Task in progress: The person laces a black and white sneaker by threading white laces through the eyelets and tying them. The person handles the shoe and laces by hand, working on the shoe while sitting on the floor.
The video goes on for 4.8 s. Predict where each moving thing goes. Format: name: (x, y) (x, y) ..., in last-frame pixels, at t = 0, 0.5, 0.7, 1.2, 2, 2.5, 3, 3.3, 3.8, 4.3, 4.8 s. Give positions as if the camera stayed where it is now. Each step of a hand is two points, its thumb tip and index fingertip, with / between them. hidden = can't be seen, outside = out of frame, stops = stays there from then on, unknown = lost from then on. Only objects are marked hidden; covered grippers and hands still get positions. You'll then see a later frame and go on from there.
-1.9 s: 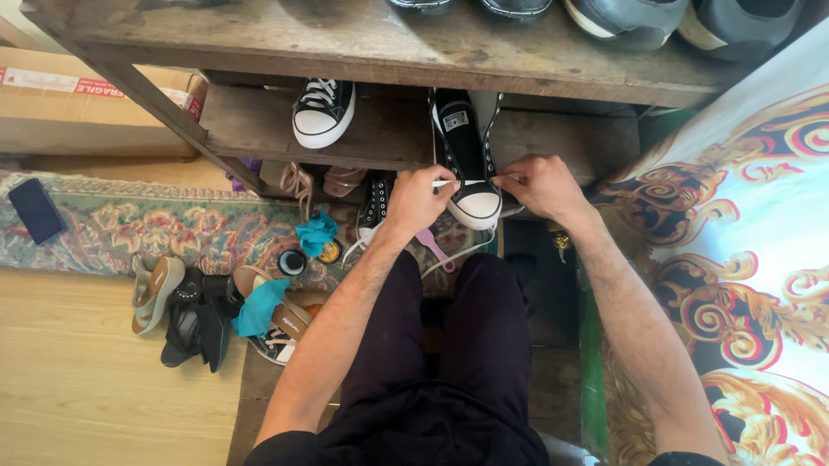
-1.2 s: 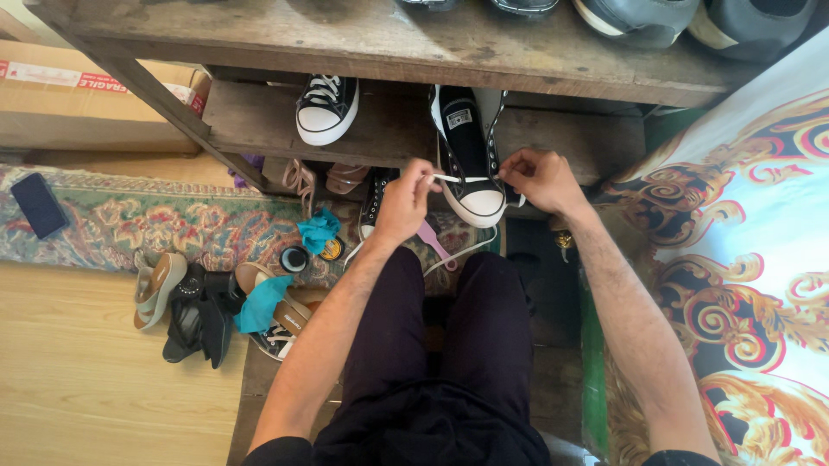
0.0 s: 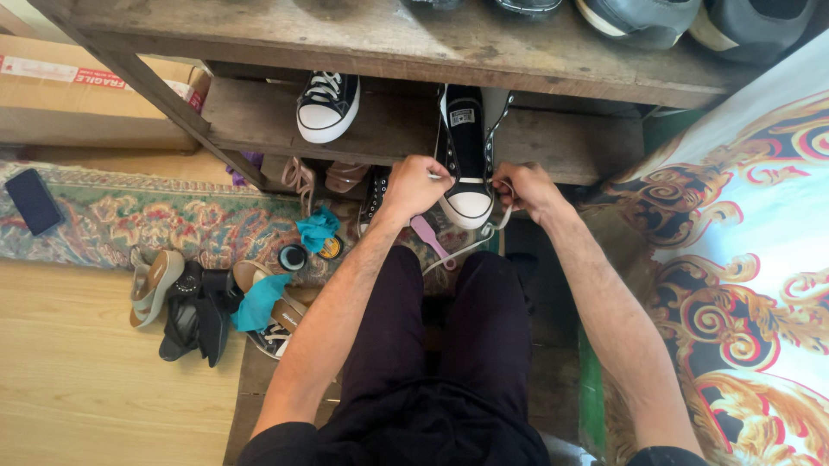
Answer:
black and white high-top sneaker: (466, 158) (462, 152) (464, 152) (467, 153) (437, 204) stops
white shoelace: (469, 181) (464, 173) (464, 175) (467, 177) (516, 151) (568, 158) (478, 149) (282, 221) (13, 209) outside outside
left hand: (451, 180)/(446, 176) (443, 166)/(436, 168) (444, 160)/(436, 163) (437, 160)/(434, 160) (511, 133)/(505, 121) (581, 112)/(579, 98) (450, 136)/(444, 115) (219, 160)/(212, 141) outside outside outside
right hand: (498, 173)/(499, 185) (498, 170)/(506, 185) (489, 172)/(497, 187) (495, 169)/(506, 183) (534, 131)/(523, 147) (590, 106)/(567, 117) (464, 129)/(469, 106) (245, 178)/(232, 141) (45, 223)/outside outside outside

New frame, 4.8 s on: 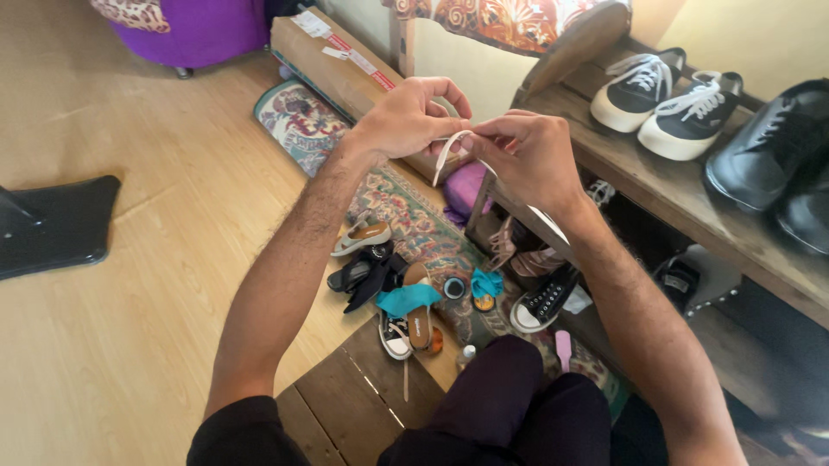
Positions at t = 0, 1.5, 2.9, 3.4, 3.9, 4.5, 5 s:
white shoelace: (456, 137) (512, 176) (637, 337) (630, 342) (630, 344) (624, 349) (619, 352)
left hand: (469, 123)/(465, 119) (477, 92)/(472, 88) (626, 317)/(628, 307) (628, 322)/(624, 316) (630, 319)/(620, 312) (629, 323)/(619, 316) (631, 325)/(621, 323)
right hand: (467, 143)/(469, 127) (494, 137)/(496, 133) (664, 347)/(666, 353) (666, 349)/(658, 354) (664, 350)/(660, 352) (653, 355)/(651, 362) (660, 352)/(654, 359)

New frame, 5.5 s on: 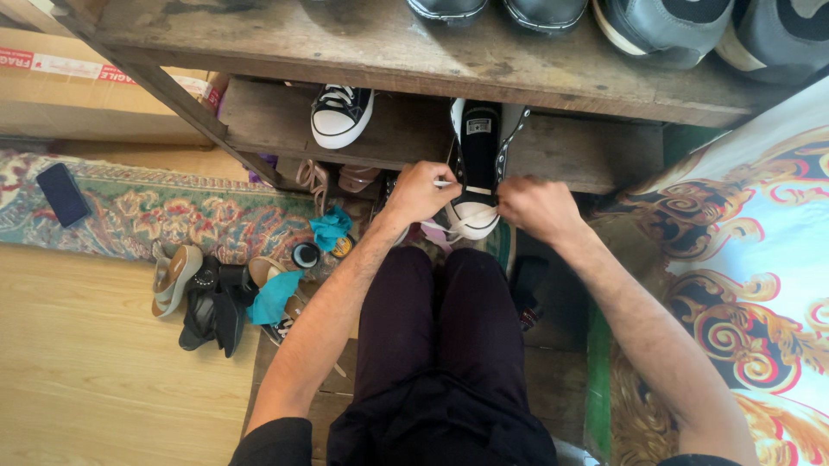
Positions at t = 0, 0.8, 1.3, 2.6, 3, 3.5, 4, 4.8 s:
white shoelace: (464, 207) (450, 188) (365, 206) (145, 233) (151, 225) (280, 258) (396, 221) (458, 205)
left hand: (458, 188)/(453, 185) (416, 184)/(411, 193) (362, 207)/(362, 214) (18, 306)/(47, 319) outside (199, 214)/(207, 195) (360, 184)/(361, 183) (458, 187)/(454, 185)
right hand: (501, 207)/(509, 198) (510, 198)/(518, 182) (368, 202)/(359, 189) (229, 179)/(226, 169) (250, 180)/(247, 171) (300, 236)/(277, 185) (429, 179)/(434, 170) (480, 186)/(502, 191)

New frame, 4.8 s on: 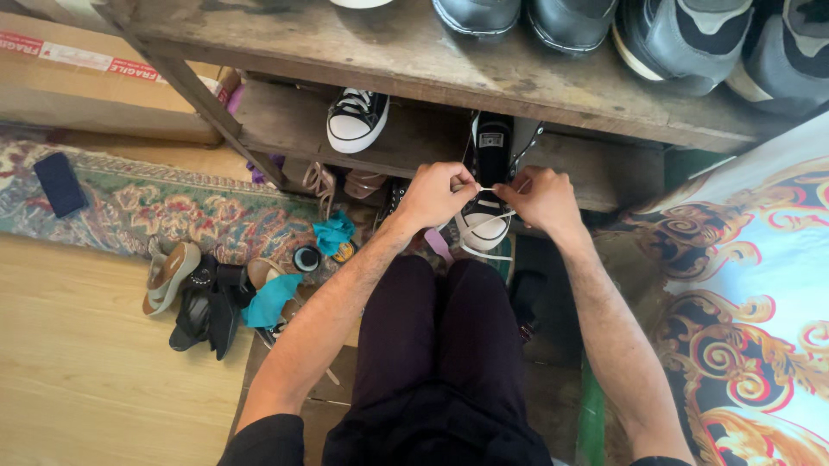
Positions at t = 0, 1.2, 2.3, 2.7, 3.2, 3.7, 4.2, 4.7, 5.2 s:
white shoelace: (474, 207) (497, 212) (516, 197) (534, 200) (516, 196) (526, 194) (556, 191) (532, 209) (525, 198)
left hand: (476, 189)/(471, 187) (504, 191)/(499, 190) (501, 180)/(492, 174) (504, 192)/(496, 172) (506, 193)/(510, 170) (501, 193)/(508, 170) (509, 199)/(517, 175) (505, 199)/(522, 175) (503, 207)/(519, 176)
right hand: (497, 189)/(517, 196) (520, 194)/(518, 198) (575, 184)/(569, 184) (659, 195)/(650, 196) (535, 197)/(541, 184) (554, 196)/(550, 198) (659, 183)/(645, 184) (566, 182)/(568, 173) (547, 198)/(539, 200)

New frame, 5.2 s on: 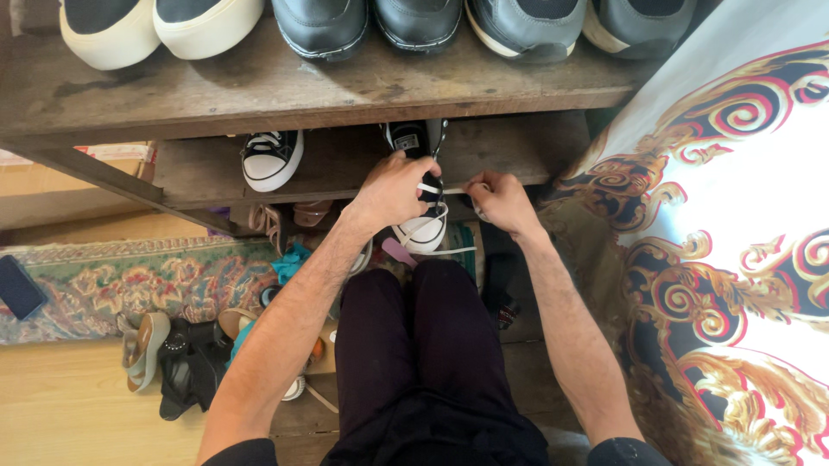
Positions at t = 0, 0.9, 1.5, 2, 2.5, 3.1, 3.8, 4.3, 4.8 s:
white shoelace: (449, 192) (463, 188) (458, 187) (436, 217) (437, 206) (433, 210) (436, 172) (441, 143) (504, 121)
left hand: (428, 207)/(435, 173) (445, 207)/(439, 191) (424, 174)/(428, 166) (420, 191)/(434, 179) (423, 176)/(436, 179) (423, 165)/(434, 164) (428, 153)/(429, 139) (445, 152)/(439, 144) (470, 133)/(472, 143)
right hand: (471, 187)/(465, 190) (508, 175)/(513, 172) (499, 189)/(508, 170) (448, 216)/(440, 206) (449, 194)/(447, 187) (442, 207)/(443, 199) (445, 158)/(446, 172) (479, 127)/(472, 149) (551, 110)/(537, 126)

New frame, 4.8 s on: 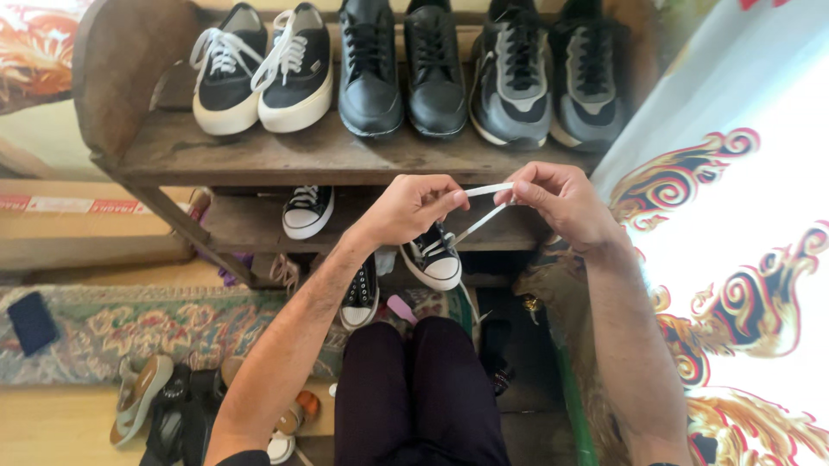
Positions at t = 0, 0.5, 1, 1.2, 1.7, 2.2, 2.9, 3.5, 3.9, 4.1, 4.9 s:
black and white high-top sneaker: (427, 243) (427, 243) (427, 243) (427, 243) (427, 243) (427, 243) (427, 243) (427, 243) (427, 243) (427, 243) (409, 246)
white shoelace: (487, 190) (540, 200) (572, 205) (578, 203) (607, 189) (611, 195) (538, 232) (474, 259) (467, 258) (462, 274) (424, 260)
left hand: (464, 197)/(465, 206) (535, 192)/(531, 199) (552, 207)/(548, 208) (563, 204)/(560, 208) (596, 191)/(581, 195) (576, 180)/(562, 198) (484, 233)/(482, 241) (481, 249)/(468, 250) (461, 246)/(451, 253) (450, 246)/(442, 255) (408, 269)/(413, 246)
right hand: (518, 185)/(510, 196) (556, 189)/(549, 197) (602, 201)/(593, 214) (595, 211)/(584, 219) (631, 207)/(621, 215) (654, 217)/(644, 221) (595, 235)/(591, 241) (485, 252)/(471, 248) (472, 249)/(469, 255) (457, 252)/(454, 258) (431, 251)/(434, 248)

